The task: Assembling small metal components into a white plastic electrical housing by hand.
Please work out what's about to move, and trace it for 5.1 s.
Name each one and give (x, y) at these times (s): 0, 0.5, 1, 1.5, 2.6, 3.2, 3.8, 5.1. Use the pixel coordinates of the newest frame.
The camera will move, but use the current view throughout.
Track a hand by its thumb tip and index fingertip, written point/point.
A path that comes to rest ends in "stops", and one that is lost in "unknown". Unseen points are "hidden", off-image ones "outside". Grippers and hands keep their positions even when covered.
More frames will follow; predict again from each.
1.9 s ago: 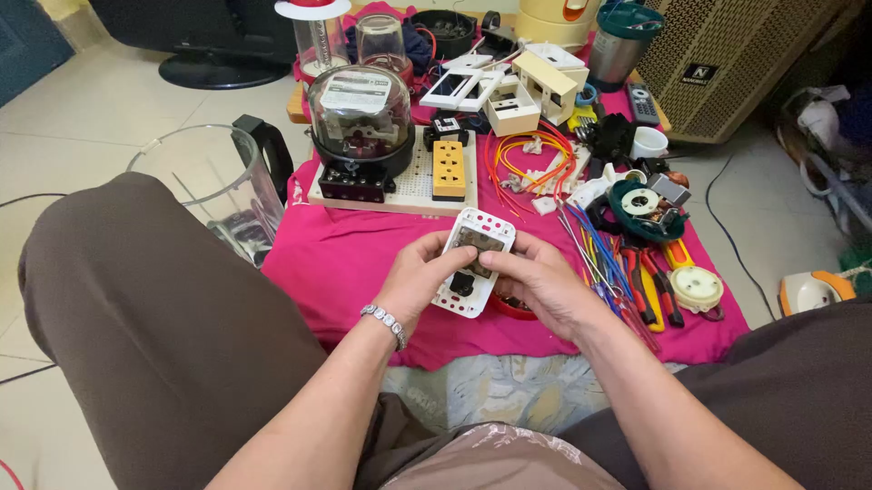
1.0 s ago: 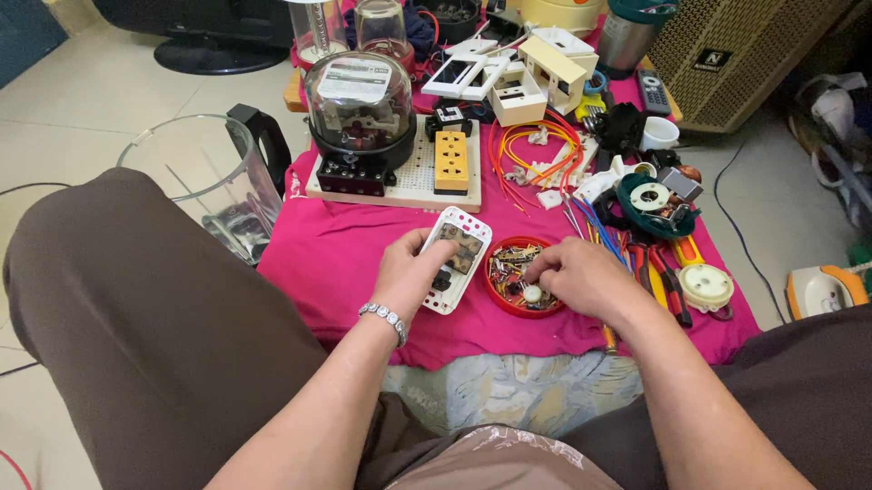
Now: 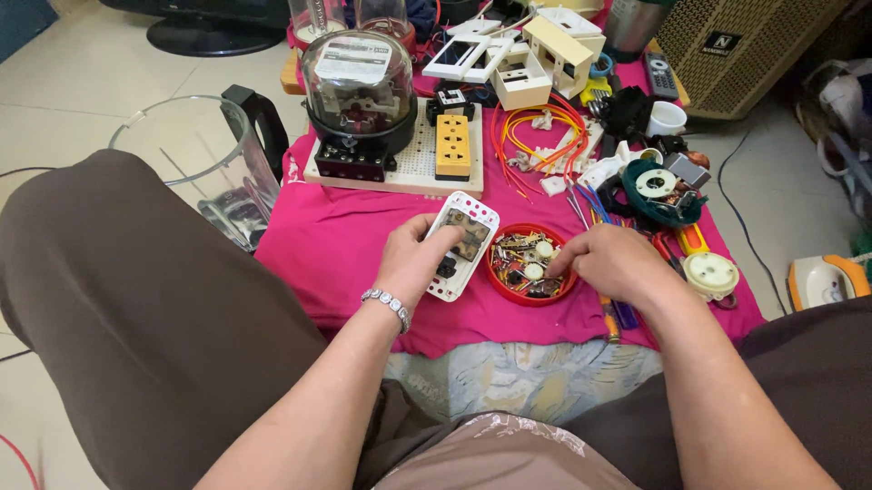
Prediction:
right hand: (581, 266)/(548, 275) (576, 269)/(546, 275) (573, 264)/(551, 269) (569, 264)/(547, 267) (541, 263)/(507, 256) (541, 258)/(515, 258) (534, 264)/(512, 267) (505, 268)/(501, 263)

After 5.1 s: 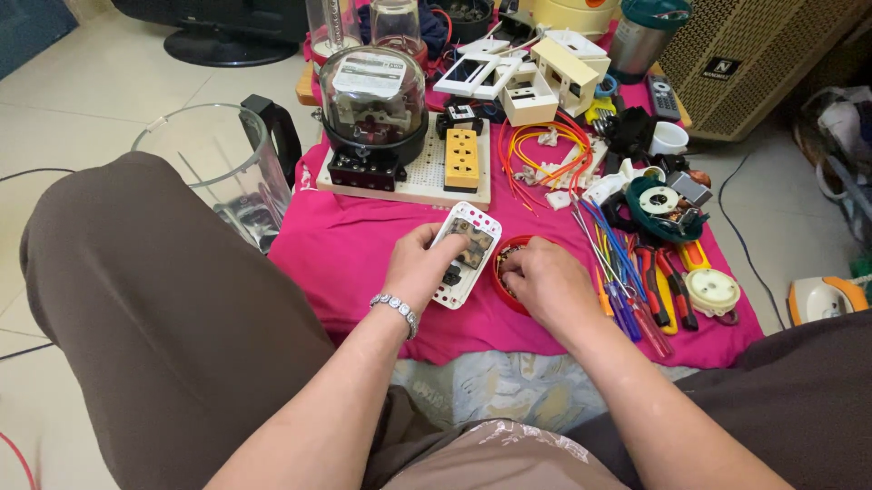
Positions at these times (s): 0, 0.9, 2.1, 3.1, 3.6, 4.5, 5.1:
left hand: (476, 243)/(463, 237) (473, 240)/(462, 237) (473, 240)/(459, 236) (474, 241)/(462, 237) (476, 244)/(463, 239) (489, 248)/(479, 230) (483, 261)/(479, 233)
right hand: (509, 280)/(505, 274) (523, 260)/(520, 256) (504, 275)/(504, 274) (509, 275)/(505, 269) (503, 273)/(507, 270) (505, 236)/(502, 227) (504, 241)/(499, 235)

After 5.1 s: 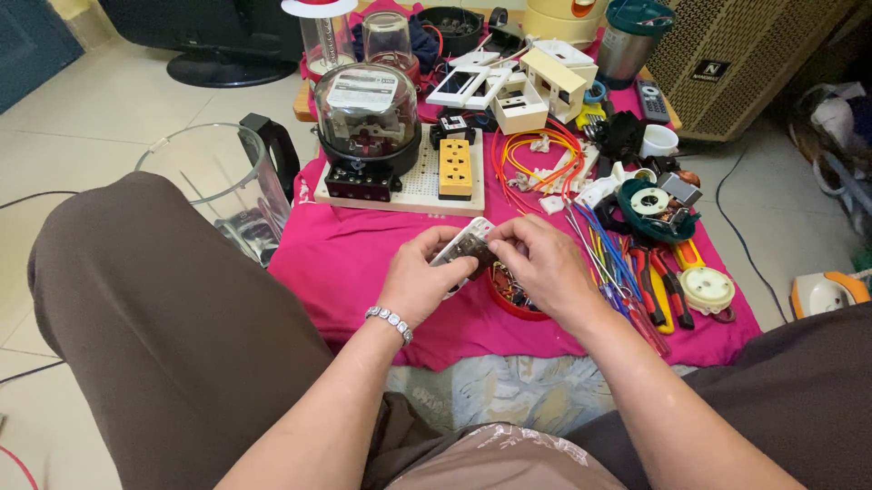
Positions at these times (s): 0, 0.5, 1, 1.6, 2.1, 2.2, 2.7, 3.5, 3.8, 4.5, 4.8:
left hand: (474, 269)/(470, 241) (475, 267)/(471, 241) (476, 266)/(470, 239) (474, 251)/(463, 228) (473, 259)/(463, 233) (474, 258)/(464, 234) (473, 260)/(464, 237) (476, 262)/(468, 240) (476, 272)/(469, 248) stops

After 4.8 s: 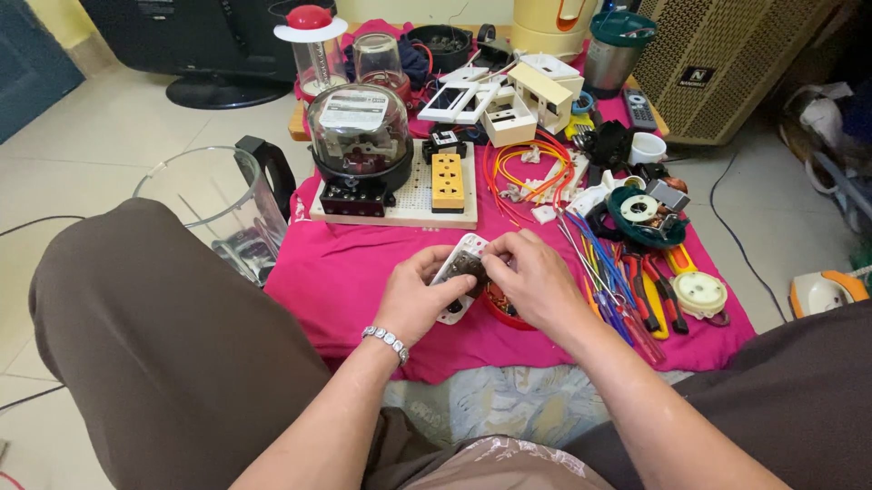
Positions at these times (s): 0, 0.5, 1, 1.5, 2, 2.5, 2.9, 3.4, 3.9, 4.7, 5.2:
white plastic socket housing: (462, 276) (459, 278) (459, 286) (458, 294) (458, 302) (460, 304) (461, 301) (460, 294) (454, 290) (437, 294) (437, 294)
small metal screw: hidden hidden (483, 261) (482, 272) (483, 279) (484, 284) (486, 280) (489, 269) hidden hidden hidden
left hand: (472, 286)/(462, 253) (469, 285)/(460, 254) (474, 279)/(461, 257) (474, 288)/(465, 259) (474, 297)/(469, 268) (476, 301)/(473, 269) (475, 296)/(470, 266) (473, 285)/(466, 257) (470, 279)/(455, 247) (443, 275)/(425, 251) (442, 276)/(426, 251)
right hand: (485, 262)/(489, 260) (487, 277)/(487, 268) (493, 273)/(493, 263) (495, 286)/(489, 280) (495, 288)/(491, 286) (491, 291)/(493, 294) (490, 283)/(492, 291) (497, 267)/(498, 273) (509, 266)/(511, 255) (517, 301)/(502, 294) (514, 297)/(494, 294)

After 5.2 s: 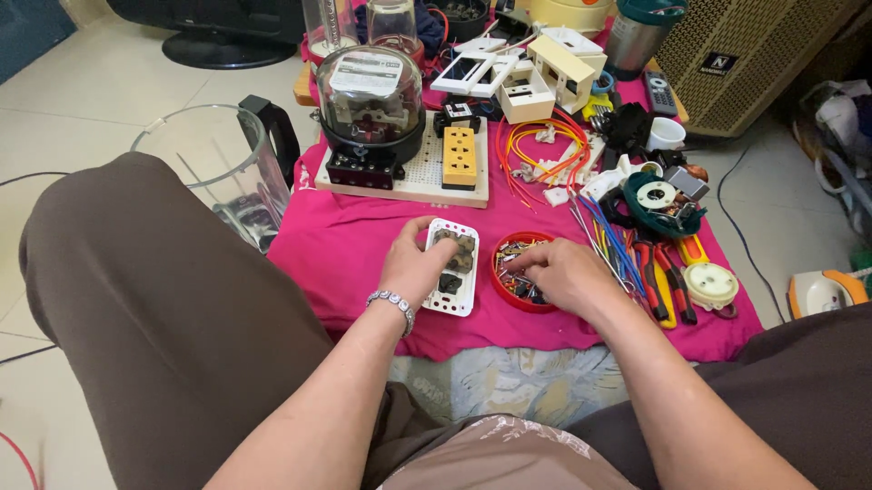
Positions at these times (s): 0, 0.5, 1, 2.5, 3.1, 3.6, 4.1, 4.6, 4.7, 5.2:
white plastic socket housing: (450, 268) (450, 268) (449, 269) (450, 267) (448, 270) (454, 270) (462, 267) (470, 267) stops
small metal screw: hidden hidden hidden hidden hidden (538, 249) (499, 254) (494, 257) (495, 258) (497, 264)
left hand: (457, 250)/(440, 224) (457, 249)/(440, 224) (461, 249)/(441, 224) (460, 248)/(441, 223) (456, 250)/(438, 225) (460, 250)/(442, 227) (473, 248)/(456, 223) (481, 251)/(463, 219) (479, 253)/(464, 219) (484, 257)/(471, 218)
right hand: (528, 275)/(507, 271) (545, 273)/(528, 273) (564, 268)/(547, 266) (523, 271)/(518, 271) (520, 273)/(519, 277) (543, 254)/(543, 245) (508, 254)/(505, 244) (496, 262)/(501, 245) (498, 264)/(503, 245) (498, 266)/(508, 249)

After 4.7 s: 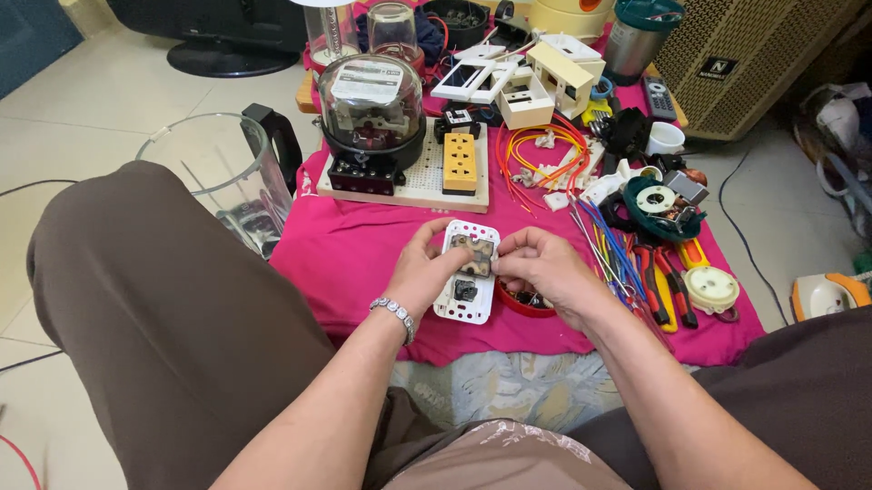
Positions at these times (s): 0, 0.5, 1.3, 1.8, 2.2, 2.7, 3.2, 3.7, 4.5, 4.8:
white plastic socket housing: (466, 272) (467, 274) (466, 272) (447, 271) (449, 273) (454, 267) (451, 266) (454, 269) (464, 268) (470, 265)
left hand: (475, 258)/(461, 224) (481, 262)/(467, 224) (477, 249)/(463, 225) (456, 248)/(435, 231) (458, 251)/(436, 234) (468, 249)/(450, 220) (463, 247)/(443, 224) (457, 240)/(442, 229) (444, 236)/(438, 226) (449, 234)/(441, 220)
right hand: (494, 269)/(499, 250) (494, 271)/(505, 254) (494, 263)/(500, 252) (550, 257)/(546, 246) (530, 272)/(516, 266) (533, 270)/(519, 265) (537, 267)/(520, 262) (534, 269)/(520, 264) (534, 259)/(520, 251) (513, 251)/(509, 241)

